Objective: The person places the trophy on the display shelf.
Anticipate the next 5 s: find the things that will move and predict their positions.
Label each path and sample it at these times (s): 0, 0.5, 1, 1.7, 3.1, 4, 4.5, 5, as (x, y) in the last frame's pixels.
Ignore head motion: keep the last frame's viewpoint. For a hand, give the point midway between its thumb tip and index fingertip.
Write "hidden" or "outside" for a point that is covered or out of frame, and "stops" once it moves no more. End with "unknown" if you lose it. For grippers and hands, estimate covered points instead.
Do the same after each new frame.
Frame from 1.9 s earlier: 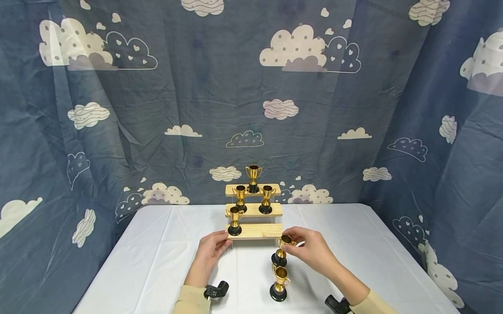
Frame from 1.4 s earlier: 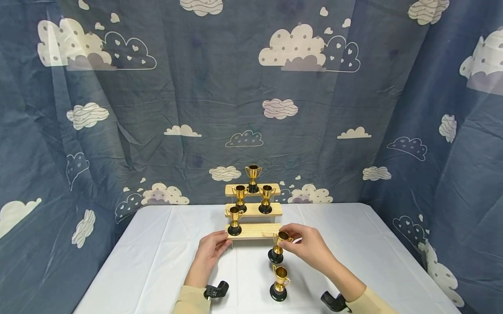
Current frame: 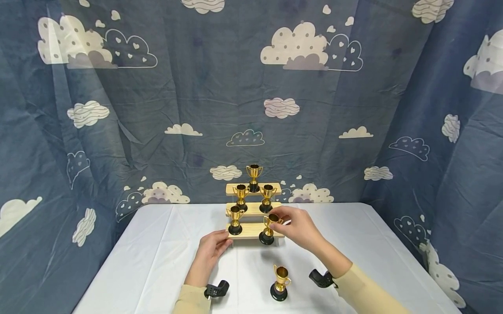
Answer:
small gold trophy with black base: (270, 229) (266, 223) (262, 220) (255, 220) stops
right hand: (276, 219) (272, 213) (267, 210) (261, 210) (258, 210) (262, 209) (263, 208) (268, 210)

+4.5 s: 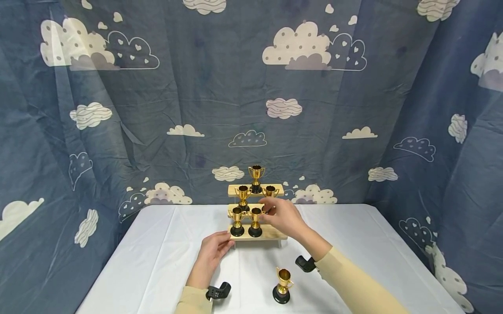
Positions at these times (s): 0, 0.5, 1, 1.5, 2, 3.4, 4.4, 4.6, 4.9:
right hand: (265, 209) (270, 211) (275, 216) (277, 223) (279, 232) (280, 264) (281, 274) stops

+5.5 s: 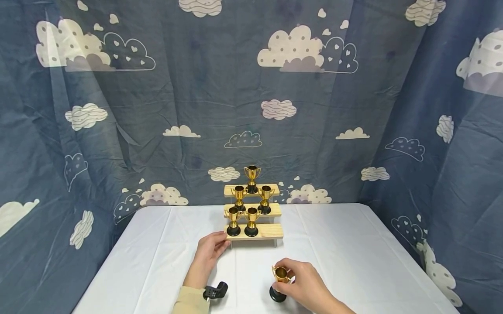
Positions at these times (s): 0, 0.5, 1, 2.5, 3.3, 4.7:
small gold trophy with black base: (279, 284) (279, 284) (280, 281) (278, 269) (279, 260) (282, 241)
right hand: (279, 276) (280, 276) (282, 273) (281, 262) (282, 253) (283, 233)

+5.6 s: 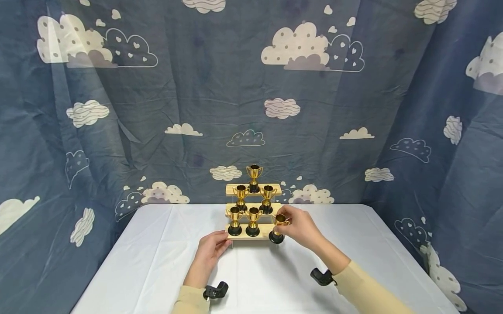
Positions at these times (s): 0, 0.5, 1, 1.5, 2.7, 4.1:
small gold trophy with black base: (278, 229) (277, 223) (275, 222) stops
right hand: (282, 222) (279, 217) (277, 213) (276, 213) (276, 213) (297, 215)

